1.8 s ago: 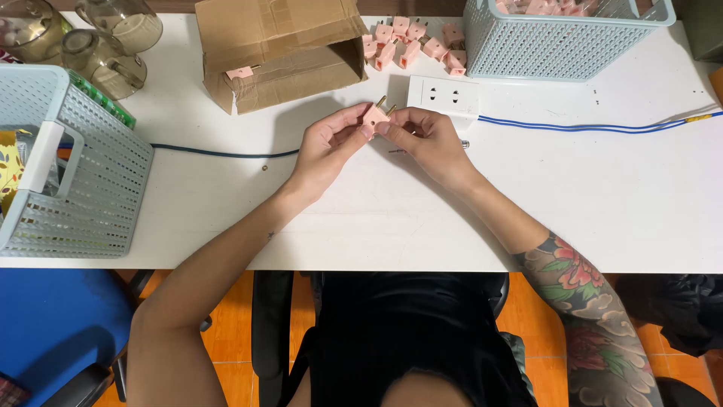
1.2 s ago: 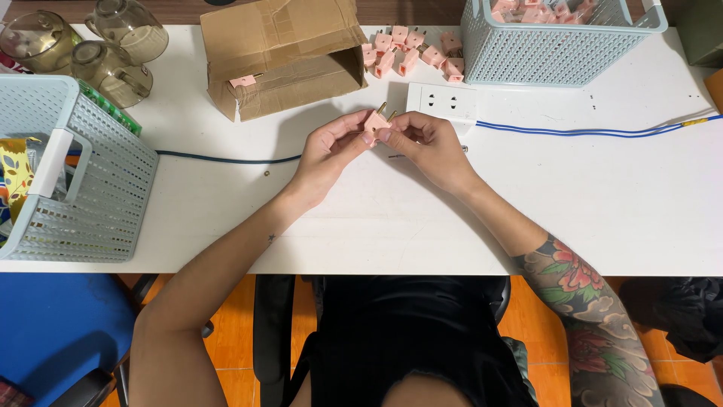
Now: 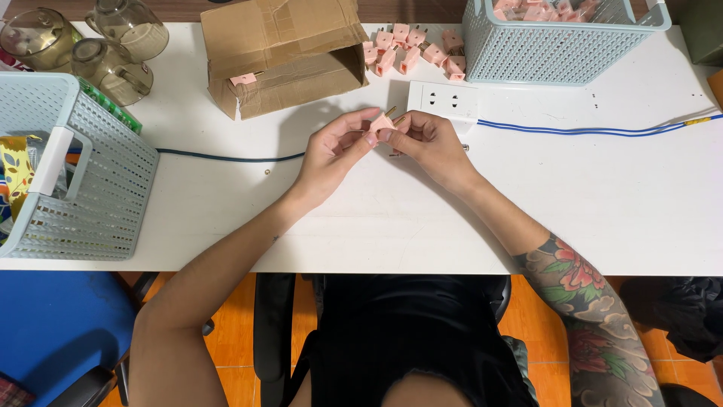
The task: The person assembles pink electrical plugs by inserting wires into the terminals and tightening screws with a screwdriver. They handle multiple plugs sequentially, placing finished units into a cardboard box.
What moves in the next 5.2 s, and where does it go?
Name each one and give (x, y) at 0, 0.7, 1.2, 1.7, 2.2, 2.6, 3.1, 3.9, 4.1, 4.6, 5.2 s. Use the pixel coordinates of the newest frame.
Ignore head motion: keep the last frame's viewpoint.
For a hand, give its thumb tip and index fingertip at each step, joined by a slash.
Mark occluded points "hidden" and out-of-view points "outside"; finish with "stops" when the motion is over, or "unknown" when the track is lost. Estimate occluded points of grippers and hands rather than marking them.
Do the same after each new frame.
pink two-pin plug: (382, 124) (383, 127) (387, 123) (377, 119) (380, 121) (378, 124) (380, 127) (363, 110) (368, 112) (373, 117) (376, 119)
clear-handled screwdriver: (464, 147) (464, 147) (464, 147) (464, 147) (464, 147) hidden hidden (438, 130) (439, 127) (426, 144) (422, 150)
left hand: (373, 136)/(375, 110) (373, 139)/(379, 112) (375, 135)/(382, 125) (371, 129)/(369, 111) (379, 134)/(383, 122) (378, 139)/(380, 127) (382, 143)/(385, 132) (359, 123)/(361, 116) (365, 126)/(367, 117) (369, 130)/(371, 121) (375, 134)/(374, 125)
right hand: (381, 134)/(390, 140) (377, 133)/(381, 137) (383, 129)/(383, 139) (387, 129)/(384, 134) (384, 130)/(387, 130) (388, 131)/(390, 130) (387, 133)/(394, 131) (442, 139)/(445, 133) (442, 134)/(444, 122) (428, 151)/(431, 138) (424, 156)/(427, 145)

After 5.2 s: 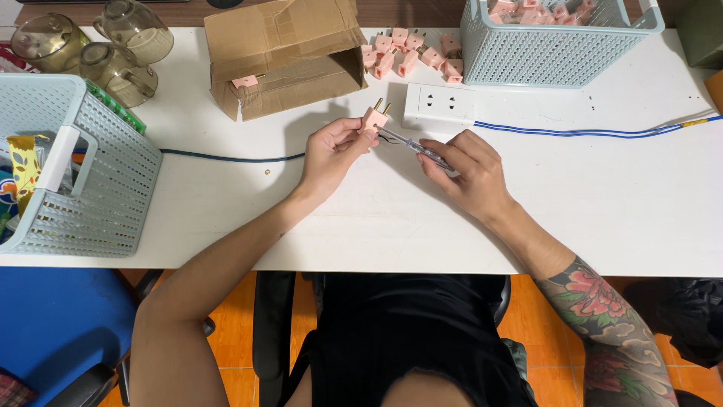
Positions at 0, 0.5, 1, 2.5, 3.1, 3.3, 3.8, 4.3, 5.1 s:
right hand: (421, 156)/(424, 145) (419, 154)/(422, 144) (413, 158)/(417, 148) (419, 148)/(424, 128) (414, 152)/(425, 141) (417, 143)/(418, 144) stops

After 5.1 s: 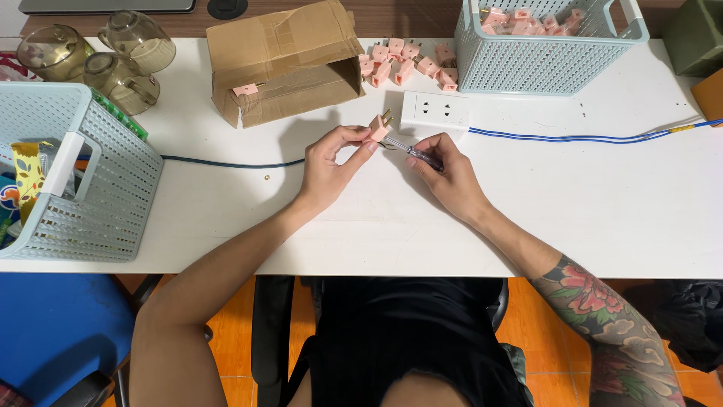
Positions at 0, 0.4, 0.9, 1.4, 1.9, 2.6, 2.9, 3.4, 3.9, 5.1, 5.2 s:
pink two-pin plug: (380, 128) (379, 127) (375, 127) (370, 118) (377, 135) (285, 103) (254, 93) (240, 91) (252, 92) stops
left hand: (373, 146)/(369, 137) (373, 145)/(370, 134) (368, 142)/(368, 133) (364, 135)/(359, 120) (372, 149)/(362, 132) (341, 137)/(313, 113) (340, 144)/(318, 129) (335, 152)/(326, 120) (370, 148)/(365, 135) (394, 161)/(390, 165) (395, 162)/(390, 166)
right hand: (409, 161)/(415, 153) (409, 160)/(415, 153) (411, 156)/(408, 165) (420, 148)/(424, 148) (421, 149)/(424, 140) (298, 107)/(296, 95) (269, 95)/(277, 101) (247, 98)/(256, 89) (406, 115)/(406, 106) (410, 162)/(412, 151) (411, 162)/(412, 153)

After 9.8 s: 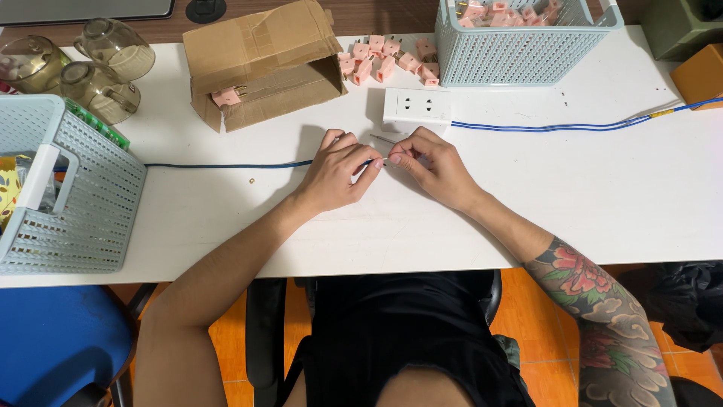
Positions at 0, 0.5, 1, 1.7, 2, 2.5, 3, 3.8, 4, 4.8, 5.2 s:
clear-handled screwdriver: (393, 142) (393, 142) (393, 142) (393, 142) (393, 142) (393, 142) (405, 140) (421, 137) (464, 122) (462, 96) (442, 116)
pink two-pin plug: (385, 68) (385, 68) (385, 68) (385, 68) (385, 68) (385, 68) hidden hidden hidden (396, 163) (394, 176)
left hand: (381, 162)/(377, 166) (381, 163)/(378, 166) (380, 162)/(377, 167) (393, 164)/(409, 130) (350, 282)/(373, 225) (337, 261)/(346, 186) (447, 54)/(425, 56) (382, 68)/(395, 48) (368, 60)/(388, 39) (390, 167)/(397, 151) (389, 180)/(388, 170)
right hand: (393, 158)/(392, 154) (394, 158)/(394, 155) (392, 162)/(392, 155) (397, 157)/(399, 151) (399, 154)/(399, 150) (398, 153)/(398, 149) (377, 153)/(375, 148) (427, 147)/(431, 142) (446, 133)/(446, 124) (467, 96)/(482, 61) (437, 120)/(444, 89)

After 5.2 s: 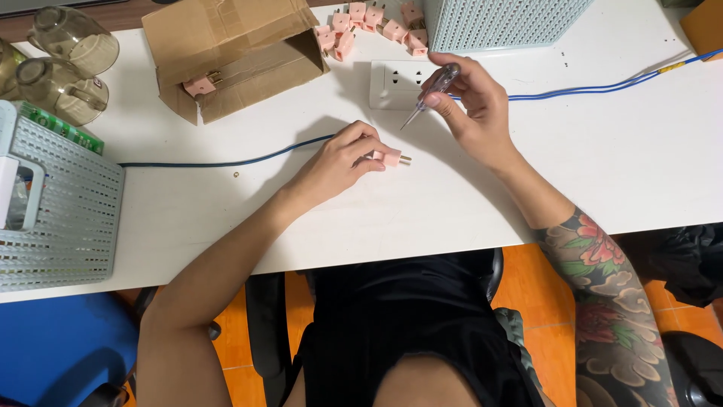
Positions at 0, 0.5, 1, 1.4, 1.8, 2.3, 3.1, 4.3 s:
clear-handled screwdriver: (432, 94) (409, 121) (401, 135) (395, 141) (395, 136) (394, 140) (395, 142) hidden
left hand: (381, 163)/(380, 152) (392, 176)/(384, 155) (393, 175)/(377, 155) (396, 176)/(382, 155) (396, 176)/(383, 157) (400, 175)/(386, 155) (392, 173)/(382, 158) (391, 171)/(393, 151)
right hand: (428, 95)/(433, 59) (407, 125)/(401, 86) (401, 138)/(392, 100) (394, 143)/(383, 115) (393, 129)/(386, 106) (397, 131)/(385, 114) (401, 133)/(384, 120) (424, 105)/(432, 66)

